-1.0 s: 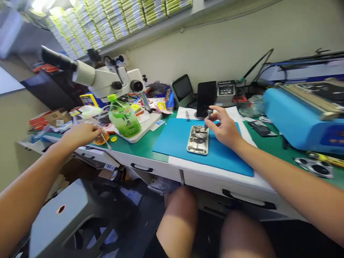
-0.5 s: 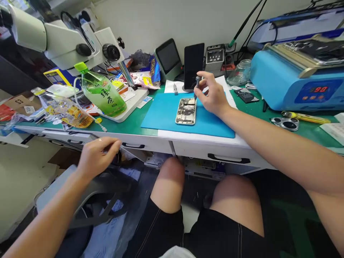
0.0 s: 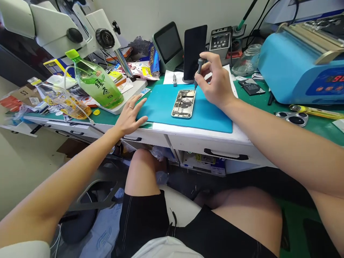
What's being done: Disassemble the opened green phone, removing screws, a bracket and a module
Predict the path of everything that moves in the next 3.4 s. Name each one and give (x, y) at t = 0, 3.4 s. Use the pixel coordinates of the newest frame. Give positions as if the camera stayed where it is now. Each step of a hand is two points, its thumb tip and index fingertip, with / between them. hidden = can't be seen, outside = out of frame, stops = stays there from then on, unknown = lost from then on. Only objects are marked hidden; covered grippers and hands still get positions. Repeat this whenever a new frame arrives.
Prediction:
gray precision screwdriver: (199, 71) (189, 83)
right hand: (193, 74)/(198, 60) (184, 81)/(187, 75)

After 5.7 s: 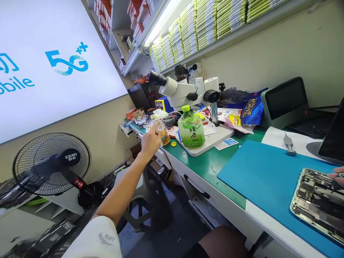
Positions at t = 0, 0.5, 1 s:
white cable: (159, 130) (160, 142) (178, 148)
left hand: (164, 133)/(160, 129) (159, 154)/(156, 149) (235, 199)/(235, 185)

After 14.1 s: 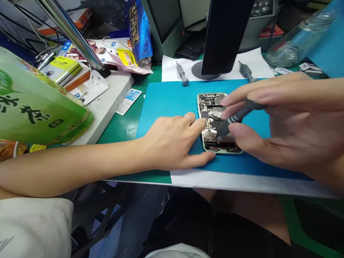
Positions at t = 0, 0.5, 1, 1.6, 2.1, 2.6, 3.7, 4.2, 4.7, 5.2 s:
gray precision screwdriver: (236, 118) (241, 120) (237, 123) (238, 120) (240, 118) (240, 116) (271, 96) (201, 47) (209, 47) (217, 49)
left hand: (211, 151)/(195, 132) (212, 150)/(195, 132) (214, 151)/(197, 135) (213, 150)/(196, 137) (214, 150)/(196, 137) (213, 150)/(196, 137) (216, 155)/(194, 143) (215, 165)/(200, 160) (210, 132)/(194, 139) (181, 119)/(179, 102)
right hand: (227, 126)/(232, 106) (222, 129)/(250, 97) (229, 135)/(249, 101) (226, 136)/(258, 88) (229, 135)/(257, 85) (226, 135)/(242, 92) unknown

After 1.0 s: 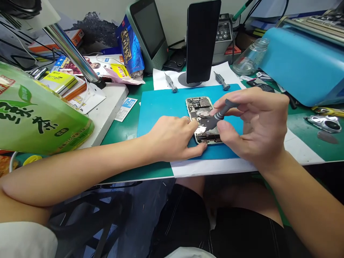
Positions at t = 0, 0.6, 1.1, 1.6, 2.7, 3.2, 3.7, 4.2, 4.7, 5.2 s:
gray precision screwdriver: (218, 116) (218, 114) (219, 112) (219, 111) (235, 95) (186, 64) (191, 63) (197, 65) stops
left hand: (206, 142)/(190, 132) (205, 142)/(189, 134) (206, 142)/(189, 134) (204, 142)/(190, 134) (208, 145)/(189, 139) (208, 154)/(195, 152) (201, 127)/(189, 135) (175, 120)/(171, 106) (166, 117)/(161, 111) (170, 110)/(166, 106)
right hand: (214, 126)/(222, 99) (212, 128)/(225, 90) (214, 127)/(225, 88) (212, 127)/(217, 93) (227, 107)/(249, 56) (189, 74)/(202, 30) (187, 76)/(193, 43) (194, 73)/(203, 46) stops

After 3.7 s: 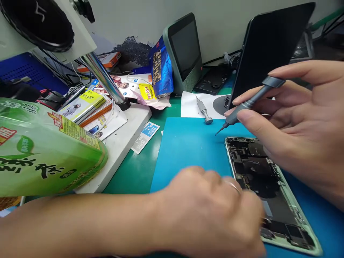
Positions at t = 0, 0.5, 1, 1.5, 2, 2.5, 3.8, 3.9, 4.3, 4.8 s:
gray precision screwdriver: (248, 105) (260, 108) (261, 109) (261, 110) (259, 112) (259, 113) (242, 117) (243, 118) (249, 117) (254, 111)
left hand: (257, 212)/(230, 214) (206, 170)/(200, 145) (191, 159)/(186, 148) (198, 151)/(192, 143) (201, 118)/(193, 110) (195, 106)/(189, 100) (203, 141)/(212, 129) (207, 141)/(216, 129) (205, 141)/(213, 131) (205, 141)/(213, 126)
right hand: (235, 119)/(259, 78) (250, 120)/(276, 82) (251, 120)/(273, 81) (251, 122)/(274, 82) (251, 123)/(275, 82) (250, 125)/(271, 86) (234, 129)/(261, 101) (235, 129)/(261, 101) (244, 124)/(271, 94) (246, 119)/(275, 89)

